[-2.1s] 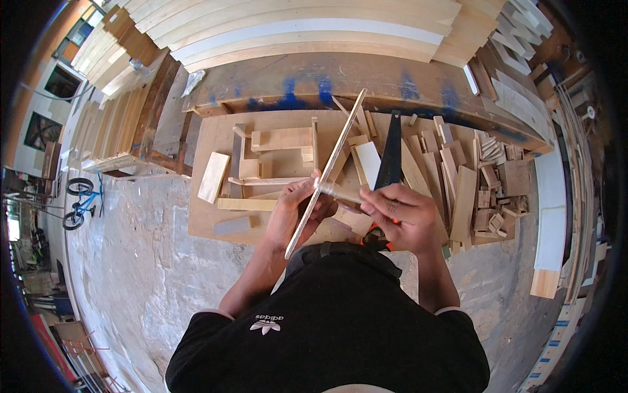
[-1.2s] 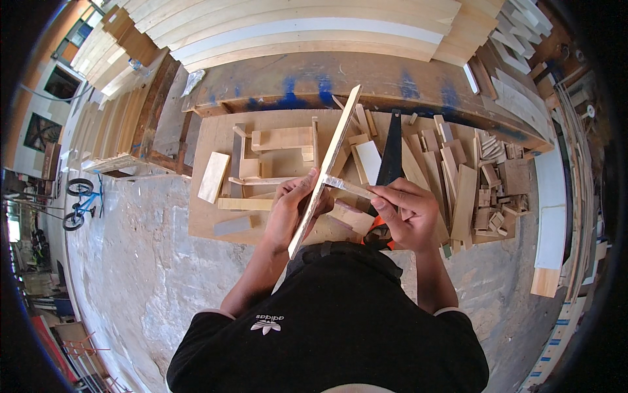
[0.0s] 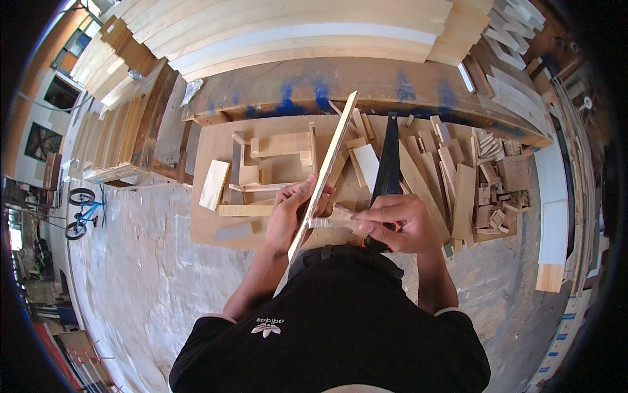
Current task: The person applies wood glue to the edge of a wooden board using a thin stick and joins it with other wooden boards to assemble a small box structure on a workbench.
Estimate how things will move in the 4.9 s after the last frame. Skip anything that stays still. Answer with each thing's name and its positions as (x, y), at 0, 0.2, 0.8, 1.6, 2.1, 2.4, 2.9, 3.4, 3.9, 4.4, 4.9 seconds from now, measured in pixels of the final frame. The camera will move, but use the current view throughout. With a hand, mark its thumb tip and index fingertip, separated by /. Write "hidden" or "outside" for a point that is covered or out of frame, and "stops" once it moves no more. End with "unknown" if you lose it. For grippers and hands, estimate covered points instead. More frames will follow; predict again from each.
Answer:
long thin pale wooden board: (324, 176) (324, 175) (331, 182) (332, 184) stops
thin wooden stick with glue-coated tip: (347, 224) (368, 195) (390, 154) (394, 165) (402, 157) (392, 167) (400, 150) (386, 169) (382, 168) (400, 151) (396, 166)
left hand: (309, 174)/(330, 190) (308, 174)/(330, 190) (311, 181)/(333, 203) (310, 185)/(330, 207) (310, 188)/(328, 210) (309, 188)/(327, 210) stops
right hand: (364, 228)/(359, 215) (383, 206)/(379, 193) (404, 170)/(403, 154) (411, 179)/(411, 167) (418, 174)/(419, 161) (401, 182)/(405, 164) (411, 170)/(417, 152) (396, 184)/(402, 168) (393, 187)/(396, 168) (408, 170)/(414, 152) (404, 181)/(407, 164)

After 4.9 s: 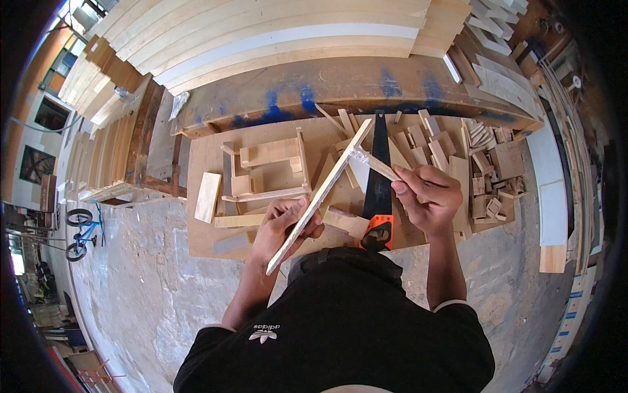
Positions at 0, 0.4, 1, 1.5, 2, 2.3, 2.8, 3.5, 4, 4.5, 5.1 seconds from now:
thin wooden stick with glue-coated tip: (383, 169) (391, 149) (391, 154) (398, 150) (397, 155) (396, 154) (386, 165) (398, 150) (402, 154) (400, 169) (382, 165)
right hand: (392, 183)/(394, 166) (402, 168)/(407, 149) (409, 167)/(406, 159) (409, 170)/(413, 153) (410, 173)/(413, 157) (410, 176)/(414, 159) (399, 180)/(402, 163) (409, 171)/(415, 153) (415, 173)/(420, 156) (417, 183)/(420, 163) (394, 181)/(398, 163)

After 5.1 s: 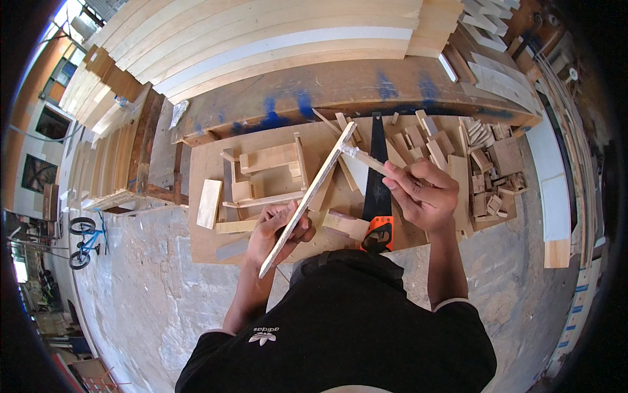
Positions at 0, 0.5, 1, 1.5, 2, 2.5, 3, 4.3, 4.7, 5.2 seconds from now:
long thin pale wooden board: (308, 197) (310, 198) (313, 199) (314, 200) (314, 198) (314, 198) (314, 198) (305, 204) (275, 201) (281, 231)
thin wooden stick with glue-coated tip: (375, 164) (383, 152) (383, 161) (387, 150) (395, 143) (365, 176) (377, 155) (317, 228) (327, 191) (304, 236)
left hand: (288, 201)/(303, 224) (289, 202)/(306, 225) (293, 203)/(309, 225) (293, 202)/(309, 226) (293, 201)/(309, 223) (292, 200)/(309, 224) (295, 198)/(310, 222) (288, 200)/(302, 218) (267, 203)/(276, 212) (276, 234)/(285, 241)
right hand: (388, 180)/(389, 161) (392, 172)/(395, 152) (404, 163)/(391, 166) (409, 155)/(393, 161) (418, 150)/(399, 154) (390, 171)/(380, 182) (396, 158)/(383, 163) (333, 220)/(331, 226) (339, 191)/(336, 196) (302, 237)/(308, 237)

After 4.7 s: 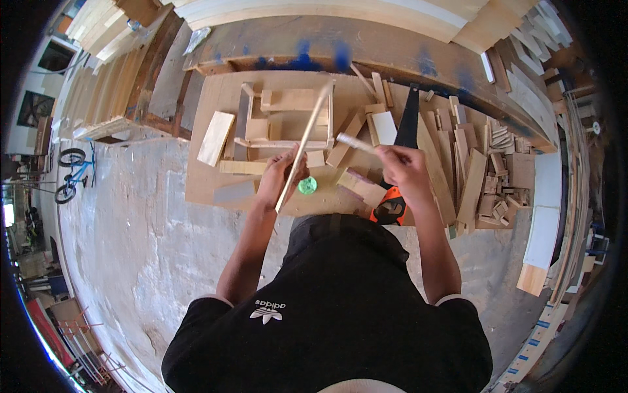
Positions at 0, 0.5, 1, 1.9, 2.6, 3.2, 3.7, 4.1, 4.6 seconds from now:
long thin pale wooden board: (303, 146) (291, 181) (294, 180) (277, 164) (270, 146) (270, 135) (276, 123) stops
thin wooden stick with glue-coated tip: (367, 148) (315, 191) (312, 191) (329, 181) (348, 159) (320, 186) (338, 165) (334, 176) (325, 170)
left hand: (294, 147)/(302, 159) (286, 183)/(293, 193) (287, 182)/(287, 191) (271, 168)/(281, 171) (265, 156)/(275, 148) (254, 134)/(273, 133) (263, 126)/(278, 124) stops
right hand: (381, 151)/(374, 156) (313, 191)/(319, 192) (310, 191)/(313, 193) (337, 182)/(335, 185) (366, 172)/(355, 164) (337, 197)/(336, 182) (355, 182)/(357, 163) (351, 185)/(350, 171) (341, 181)/(341, 164)

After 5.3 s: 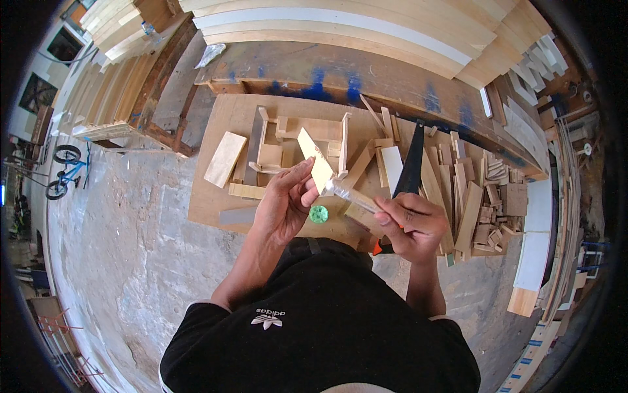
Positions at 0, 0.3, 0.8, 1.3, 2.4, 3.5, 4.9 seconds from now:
long thin pale wooden board: (315, 160) (315, 160) (317, 159) (319, 160) (321, 163) (313, 156) (319, 147)
thin wooden stick with glue-coated tip: (364, 201) (359, 205) (368, 198) (366, 197) (368, 195) (385, 169) (389, 181)
left hand: (302, 158)/(317, 159) (303, 160)/(319, 158) (304, 160)/(321, 157) (306, 162)/(323, 159) (307, 164)/(324, 162) (312, 166)/(320, 161) (316, 147)/(315, 154)
right hand: (375, 216)/(378, 197) (374, 215)/(377, 199) (375, 213)/(381, 198) (376, 210)/(381, 195) (374, 213)/(380, 198) (398, 189)/(398, 174) (403, 196)/(400, 182)

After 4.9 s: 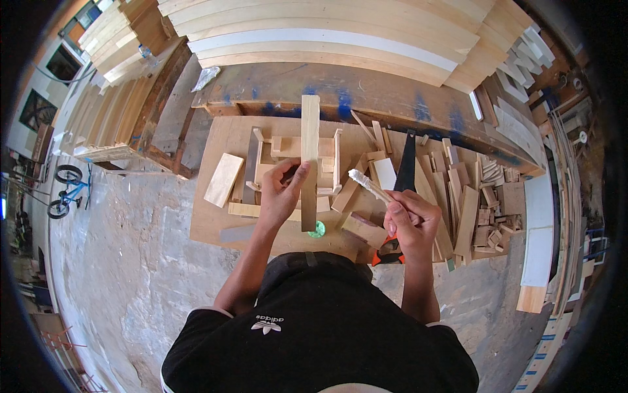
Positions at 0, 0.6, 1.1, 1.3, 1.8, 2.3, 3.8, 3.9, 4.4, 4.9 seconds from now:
long thin pale wooden board: (309, 163) (317, 166) (296, 183) (294, 183) (296, 181) (289, 173) (326, 212) stops
thin wooden stick with glue-coated tip: (376, 191) (380, 187) (391, 230) (382, 226) (386, 214) (386, 213) (384, 215) (378, 213) (379, 221) (370, 220)
left hand: (306, 163)/(307, 170) (314, 164)/(313, 165) (289, 179)/(298, 177) (286, 178)/(295, 178) (291, 177)/(298, 177) (289, 173)/(296, 174) (324, 214)/(327, 207) stops
right hand: (390, 203)/(386, 190) (394, 201)/(391, 188) (410, 236)/(410, 219) (405, 229)/(395, 225) (406, 219)/(401, 212) (403, 222)/(405, 207) (400, 215)/(403, 201) (394, 214)/(396, 200) (393, 213)/(393, 203) (388, 213)/(386, 201)

